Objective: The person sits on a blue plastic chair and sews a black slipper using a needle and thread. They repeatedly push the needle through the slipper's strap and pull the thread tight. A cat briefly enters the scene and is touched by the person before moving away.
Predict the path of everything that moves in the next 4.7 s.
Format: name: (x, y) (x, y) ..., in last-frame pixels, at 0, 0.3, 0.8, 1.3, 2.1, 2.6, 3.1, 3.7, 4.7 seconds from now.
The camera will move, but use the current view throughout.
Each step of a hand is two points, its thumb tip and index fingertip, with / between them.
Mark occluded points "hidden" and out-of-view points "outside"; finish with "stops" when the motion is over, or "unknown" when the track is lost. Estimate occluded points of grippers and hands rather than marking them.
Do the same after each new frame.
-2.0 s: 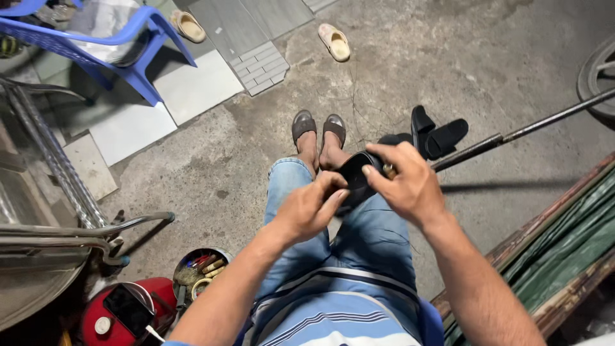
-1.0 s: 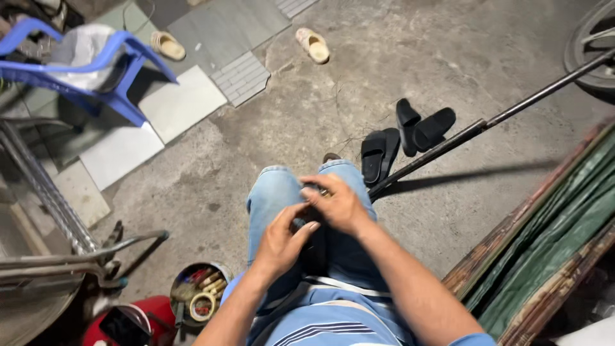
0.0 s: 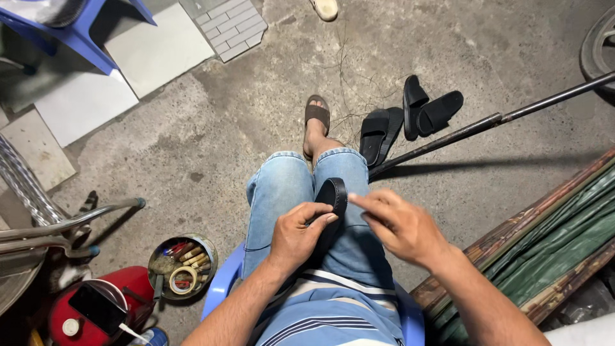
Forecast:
black slide slipper: (329, 211) (330, 199) (337, 194) (339, 188) (342, 190) (330, 209) (326, 205) stops
wooden-handled sewing awl: (356, 204) (359, 202) (368, 200) (361, 196) (357, 203) (379, 206) (372, 206) (364, 207) hidden
black sewing thread: hidden (259, 241) (268, 237) hidden hidden (347, 201) (343, 200) (337, 200) (349, 219)
left hand: (333, 215)/(332, 208) (335, 208)/(333, 202) (345, 206)/(345, 204) (354, 201)/(355, 200) (342, 208)/(351, 188) (324, 198)/(335, 189) (320, 210)/(320, 192) (309, 216)/(317, 217) (232, 167)/(225, 170)
right hand: (366, 217)/(352, 197) (361, 213)/(348, 201) (371, 211)/(355, 200) (365, 201)/(356, 195) (359, 213)/(351, 204) (355, 204)/(353, 199) (329, 211)/(325, 204) (351, 208)/(348, 191) (364, 205)/(349, 190)

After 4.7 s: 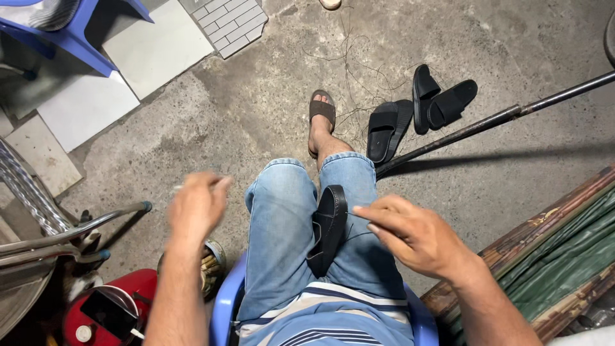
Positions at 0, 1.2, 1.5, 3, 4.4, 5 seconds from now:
black slide slipper: (328, 229) (340, 208) (340, 218) (328, 229) (320, 231) (324, 225)
wooden-handled sewing awl: hidden (356, 208) (356, 209) (375, 202) hidden (338, 208)
black sewing thread: (356, 231) (273, 204) (265, 194) hidden (348, 230) hidden
left hand: (231, 181)/(225, 183) (348, 215)/(352, 210) (333, 216)/(336, 217) (315, 208)/(319, 196) (284, 187)/(293, 191) (330, 216)/(328, 209)
right hand: (371, 226)/(355, 209) (367, 216)/(358, 211) (365, 218)/(355, 209) (353, 204)/(348, 199) (364, 210)/(348, 200) (359, 216)/(341, 210)

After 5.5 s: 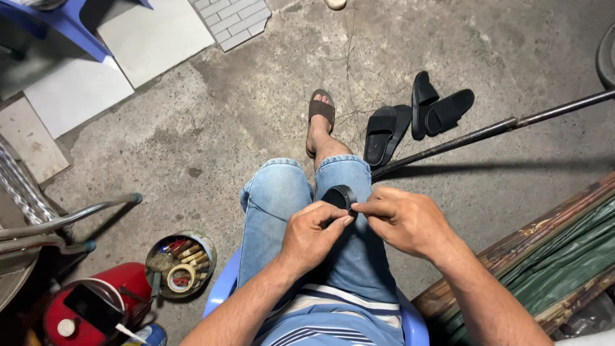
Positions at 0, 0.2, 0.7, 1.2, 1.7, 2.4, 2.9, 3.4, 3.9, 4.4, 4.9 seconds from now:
black slide slipper: (337, 207) (340, 205) (338, 227) (332, 232) (329, 233) (324, 232) (324, 232) (328, 233) (331, 237) (329, 240) (327, 228)
wooden-handled sewing awl: (356, 211) (354, 208) (354, 213) (383, 210) (386, 206) (530, 173) (375, 207) (374, 209) (386, 238) (401, 248) (343, 239)
black sewing thread: hidden hidden (261, 202) (364, 208) (355, 213) (360, 204) (348, 207) (348, 207) (266, 241) (284, 225) (257, 233)
left hand: (348, 218)/(349, 213) (347, 219)/(351, 213) (333, 205)/(337, 191) (339, 211)/(356, 202) (327, 231)/(332, 197) (309, 211)/(316, 215) (270, 230)/(284, 241) (326, 221)/(328, 198) (341, 260)/(328, 223) (198, 226)/(181, 221) (334, 244)/(332, 236)
right hand: (368, 218)/(357, 210) (367, 215)/(356, 209) (361, 218)/(351, 208) (385, 224)/(375, 194) (369, 202)/(365, 211) (572, 126)/(555, 147) (355, 207)/(347, 204) (351, 212)/(346, 208) (363, 240)/(353, 238) (387, 244)/(373, 225) (358, 249)/(344, 239)

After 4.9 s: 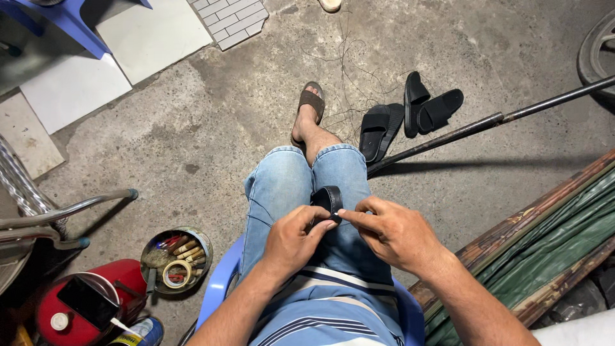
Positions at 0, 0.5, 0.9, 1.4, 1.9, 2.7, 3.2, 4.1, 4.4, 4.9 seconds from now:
black slide slipper: (327, 206) (338, 200) (339, 198) (343, 201) (340, 206) (329, 209) (329, 210) (326, 210) (327, 204) (331, 206)
wooden-handled sewing awl: (342, 215) (361, 212) (360, 210) (359, 213) (375, 209) (400, 203) (376, 203) (368, 215) (378, 188) (376, 204)
black sewing thread: (259, 211) (272, 213) (271, 209) (266, 208) (372, 213) (358, 214) (353, 215) (342, 218) (353, 204) (349, 211)
left hand: (334, 222)/(331, 214) (353, 217)/(354, 214) (351, 216)/(352, 213) (343, 210)/(347, 198) (351, 214)/(363, 207) (329, 234)/(330, 199) (316, 236)/(321, 204) (312, 230)/(324, 230) (304, 249)/(320, 259) (326, 217)/(333, 198)
right hand: (357, 224)/(343, 216) (375, 219)/(362, 212) (365, 214)/(358, 210) (363, 218)/(357, 212) (419, 236)/(389, 211) (385, 197)/(379, 199) (365, 208)/(358, 215) (349, 215)/(349, 219) (358, 191)/(355, 192) (355, 212)/(353, 207)

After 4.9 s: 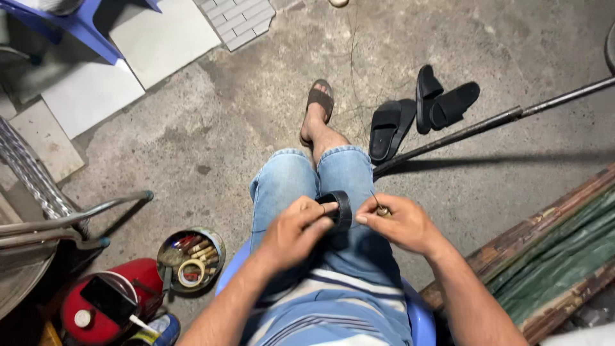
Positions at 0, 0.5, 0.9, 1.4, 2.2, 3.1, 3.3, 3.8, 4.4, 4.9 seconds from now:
black slide slipper: (334, 212) (335, 212) (334, 207) (339, 204) (346, 205) (331, 211) (329, 218) (328, 214) (335, 221) (336, 213)
wooden-handled sewing awl: (381, 210) (366, 216) (352, 215) (367, 217) (362, 217) (335, 228) (401, 181) (367, 216) (375, 223) (381, 232)
black sewing thread: (354, 217) (243, 174) (268, 205) (273, 211) (267, 213) (264, 215) (360, 202) (343, 215) (351, 220) (261, 252)
left hand: (330, 223)/(337, 204) (179, 199)/(157, 188) (337, 224)/(337, 218) (355, 222)/(358, 219) (343, 223)/(348, 204) (321, 234)/(321, 200) (312, 213)/(316, 206) (315, 239)/(328, 248) (330, 232)/(331, 208) (346, 245)/(343, 218)
right hand: (360, 218)/(358, 213) (379, 222)/(360, 213) (368, 223)/(351, 216) (373, 221)/(366, 216) (368, 220)/(361, 215) (331, 234)/(326, 225) (382, 177)/(386, 180) (351, 217)/(350, 216) (357, 225)/(355, 222) (361, 231)/(360, 229)

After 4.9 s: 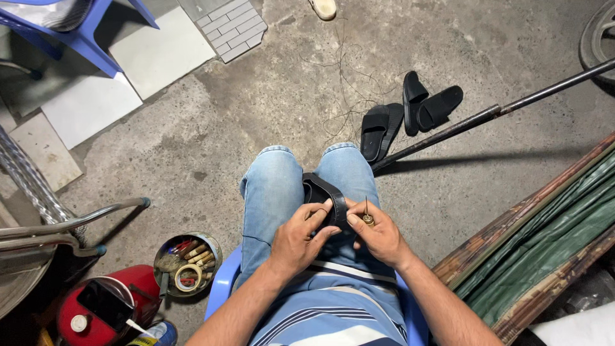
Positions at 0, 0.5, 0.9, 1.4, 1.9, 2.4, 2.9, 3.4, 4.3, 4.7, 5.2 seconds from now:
wooden-handled sewing awl: (368, 218) (373, 193) (335, 218) (338, 216) (348, 212) (349, 218) (384, 222) (354, 223) (424, 191) (384, 205) (360, 223)
black sewing thread: (256, 239) (280, 208) (247, 213) (254, 224) (260, 226) (258, 235) (354, 212) (255, 238) (351, 213) (345, 217) (337, 220)
left hand: (336, 229)/(332, 204) (236, 194)/(249, 198) (310, 233)/(309, 217) (330, 223)/(332, 220) (343, 220)/(344, 217) (336, 218)/(344, 211) (327, 215)/(345, 204) (323, 229)/(322, 210) (302, 235)/(311, 228) (275, 262)/(286, 271) (328, 240)/(323, 212)
right hand: (349, 217)/(349, 216) (373, 197)/(359, 183) (349, 229)/(337, 220) (354, 226)/(342, 219) (356, 222)/(349, 214) (353, 225)/(346, 217) (388, 233)/(365, 208) (345, 227)/(345, 234) (404, 179)/(410, 155) (363, 208)/(361, 210) (342, 226)/(337, 214)

